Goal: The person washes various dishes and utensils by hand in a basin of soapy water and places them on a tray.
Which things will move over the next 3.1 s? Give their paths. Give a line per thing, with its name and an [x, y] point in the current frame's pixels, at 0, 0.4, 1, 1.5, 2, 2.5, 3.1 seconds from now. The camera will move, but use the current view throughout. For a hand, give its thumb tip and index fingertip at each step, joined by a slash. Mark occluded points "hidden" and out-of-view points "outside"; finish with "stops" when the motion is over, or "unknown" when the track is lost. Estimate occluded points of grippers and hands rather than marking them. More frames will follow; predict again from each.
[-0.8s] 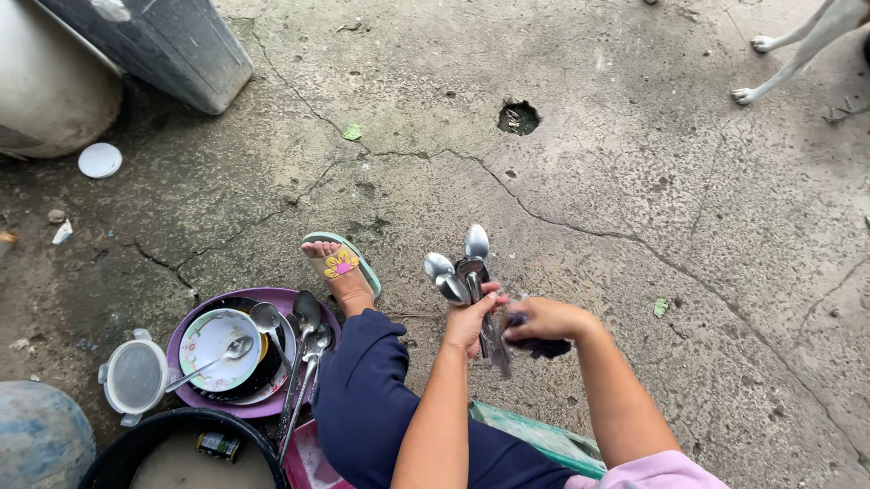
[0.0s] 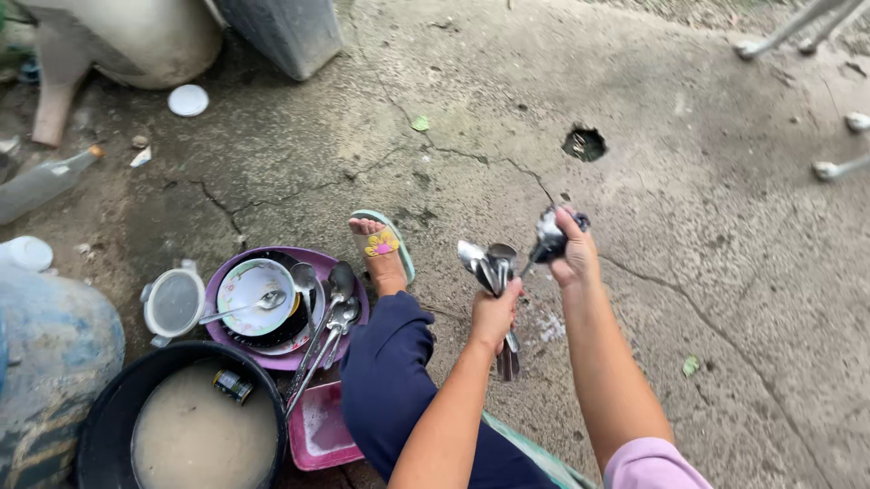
bunch of metal spoons: [495, 283] [321, 242] [235, 441] outside outside outside outside
dark scrubbing cloth: [557, 234] [362, 124] [215, 390] [157, 448] [182, 464] [192, 482] outside
left hand: [519, 277]/[523, 293] [353, 245]/[358, 250] [241, 424]/[261, 423] outside outside outside outside/[180, 483]
right hand: [560, 208]/[565, 206] [338, 117]/[349, 91] [178, 374]/[188, 384] [158, 461]/[136, 450] [151, 485]/[164, 465] outside/[175, 488] outside

